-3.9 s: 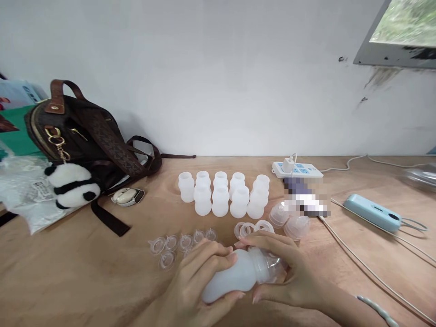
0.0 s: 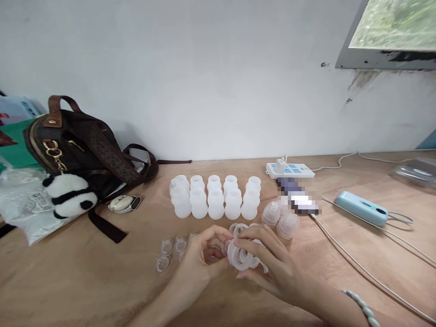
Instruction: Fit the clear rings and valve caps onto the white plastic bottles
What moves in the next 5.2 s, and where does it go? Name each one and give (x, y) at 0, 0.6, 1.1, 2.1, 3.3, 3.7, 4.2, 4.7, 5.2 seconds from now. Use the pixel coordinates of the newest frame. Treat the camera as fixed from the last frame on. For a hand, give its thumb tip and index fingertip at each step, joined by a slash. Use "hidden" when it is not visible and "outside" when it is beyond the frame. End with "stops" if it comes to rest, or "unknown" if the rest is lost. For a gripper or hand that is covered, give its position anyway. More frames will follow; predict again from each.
white plastic bottle: (183, 182) (183, 182) (183, 182) (183, 182) (183, 182) (156, 186) (198, 244) (206, 266) (212, 264)
clear silicone nipple valve: (219, 248) (234, 250) (233, 249) (237, 261) (255, 246) (259, 244) (255, 238) (244, 258) (247, 255)
clear screw ring: (238, 253) (237, 251) (230, 248) (230, 266) (245, 246) (246, 243) (246, 237) (241, 258) (242, 259)
left hand: (243, 258)/(234, 246) (244, 271)/(238, 247) (240, 259)/(238, 235) (238, 284)/(228, 263) (167, 185)/(171, 180) (163, 187)/(151, 182) (206, 251)/(209, 222) (216, 275)/(218, 251) (216, 281)/(219, 260)
right hand: (240, 272)/(234, 247) (240, 259)/(230, 241) (243, 255)/(233, 251) (248, 252)/(246, 262) (243, 255)/(242, 234) (244, 255)/(244, 233) (244, 247)/(244, 227) (251, 260)/(236, 251) (239, 275)/(236, 248)

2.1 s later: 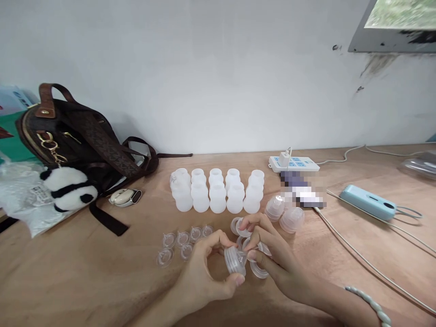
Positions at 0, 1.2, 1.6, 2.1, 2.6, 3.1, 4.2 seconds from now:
white plastic bottle: (183, 175) (183, 175) (155, 180) (200, 239) (209, 261) (214, 259) (210, 259)
clear silicone nipple valve: (241, 257) (260, 240) (261, 238) (260, 232) (252, 254) stops
clear screw ring: (233, 260) (249, 240) (249, 238) (249, 232) (244, 253) stops
left hand: (241, 278)/(231, 257) (167, 179)/(171, 173) (163, 180)/(150, 176) (208, 246)/(211, 216) (219, 270)/(221, 245) (219, 276)/(222, 255) (222, 275)/(221, 245)
right hand: (251, 247)/(250, 256) (246, 250)/(245, 229) (247, 249)/(247, 228) (247, 242)/(247, 221) (254, 254)/(239, 246) (243, 270)/(239, 242) (240, 274)/(235, 238)

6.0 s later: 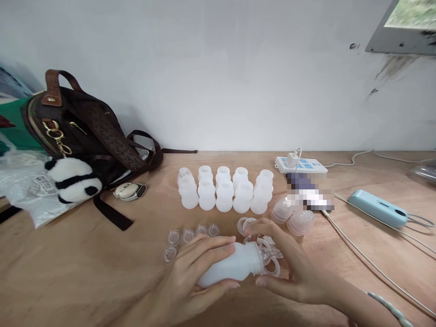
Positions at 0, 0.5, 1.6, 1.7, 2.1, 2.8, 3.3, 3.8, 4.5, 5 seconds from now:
white plastic bottle: (227, 263) (225, 267) (226, 260) (222, 258) (223, 259) (223, 259) (227, 264) (229, 268) (193, 208) (188, 203)
clear silicone nipple valve: (266, 255) (267, 259) (270, 251) (267, 251) (271, 254) (274, 255) (278, 264) (278, 266) (197, 182) (185, 183)
clear screw ring: (255, 257) (255, 262) (260, 254) (257, 252) (259, 255) (260, 255) (263, 262) (265, 266) (195, 190) (186, 190)
clear dome cap: hidden hidden (303, 219) (302, 218) (299, 216) (283, 253) (278, 264) (278, 267) (198, 181) (185, 183)
left hand: (235, 282)/(235, 251) (236, 288)/(235, 250) (227, 274)/(225, 250) (225, 270)/(221, 247) (224, 270)/(223, 246) (225, 273)/(221, 248) (227, 275)/(224, 252) (230, 285)/(227, 255) (197, 216)/(193, 204) unknown
right hand: (256, 282)/(248, 241) (254, 278)/(250, 251) (263, 272)/(251, 243) (271, 239)/(261, 221) (289, 202)/(282, 199) (275, 264)/(277, 248) (259, 299)/(248, 244) (255, 284)/(252, 251) (282, 255)/(286, 218) (277, 246)/(275, 218)

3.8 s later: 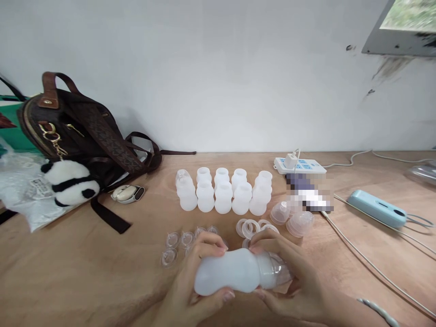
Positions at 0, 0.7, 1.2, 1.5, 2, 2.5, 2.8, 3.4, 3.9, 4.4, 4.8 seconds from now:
white plastic bottle: (228, 272) (190, 211) (186, 205) (185, 203) (189, 202) stops
clear silicone nipple valve: (277, 270) (195, 184) (183, 185) (178, 186) (182, 185) (182, 185) hidden hidden hidden hidden hidden
clear screw ring: (264, 270) (194, 192) (184, 192) (180, 192) (184, 191) (184, 191) hidden hidden hidden hidden hidden
clear dome cap: (277, 270) (195, 184) (183, 185) (178, 186) (182, 184) stops
clear silicone nipple valve: (172, 240) (172, 240) (172, 240) (172, 240) (172, 240) (188, 234) (202, 229) (258, 241) (260, 241) (256, 239) (258, 248)
clear screw ring: (251, 228) (251, 228) (251, 228) (251, 228) (251, 228) (251, 224) (256, 223) (255, 240) (252, 237) (249, 238) (248, 247)
left hand: (229, 288)/(226, 258) (195, 219)/(191, 206) unknown
right hand: (254, 288)/(251, 254) (281, 258)/(285, 220) (276, 248)/(274, 220) (272, 244)/(269, 221) (250, 246)/(253, 244) (252, 245)/(249, 244) (273, 237)/(257, 248) (267, 249)/(262, 248) (262, 247)/(259, 235) (259, 241)/(265, 257) (260, 245)/(264, 259)

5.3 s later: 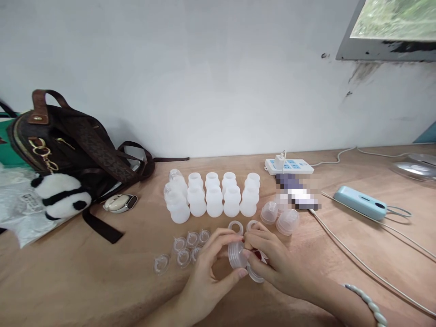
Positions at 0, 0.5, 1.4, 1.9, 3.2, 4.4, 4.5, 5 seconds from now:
white plastic bottle: (196, 202) (196, 202) (196, 202) (198, 201) (230, 266) (225, 256) (224, 255) (228, 263)
clear silicone nipple valve: (243, 254) (247, 259) (251, 257) (252, 251) (261, 251) (253, 245) (253, 245) (259, 251)
clear screw ring: (236, 254) (236, 261) (239, 257) (242, 250) (253, 251) (242, 247) (241, 247) (247, 254)
left hand: (247, 269)/(248, 243) (245, 279)/(245, 247) (239, 273)/(247, 247) (195, 205)/(203, 187) (240, 285)/(237, 245) (218, 256)/(230, 240) (218, 256)/(229, 239) (224, 262)/(233, 244)
right hand: (248, 248)/(258, 264) (245, 257)/(263, 269) (237, 269)/(241, 242) (245, 258)/(239, 243) (256, 260)/(244, 241) (239, 257)/(239, 242) (240, 260)/(237, 237) (239, 260)/(240, 246)

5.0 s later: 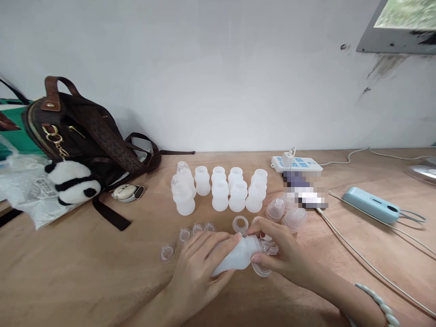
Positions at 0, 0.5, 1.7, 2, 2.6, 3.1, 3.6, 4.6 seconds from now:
clear dome cap: (295, 217) (295, 217) (295, 217) (295, 217) (295, 217) (291, 214) (267, 238) (270, 254)
left hand: (230, 254)/(239, 237) (232, 254)/(240, 236) (243, 267)/(239, 237) (230, 262)/(241, 244) (234, 265)/(239, 239) (231, 255)/(234, 233) (235, 258)/(235, 235) (243, 271)/(242, 242)
right hand: (246, 253)/(247, 239) (248, 256)/(245, 238) (254, 268)/(250, 241) (246, 249)/(261, 252) (258, 260)/(249, 241) (278, 202)/(277, 204) (273, 238)/(263, 227) (250, 268)/(247, 238)

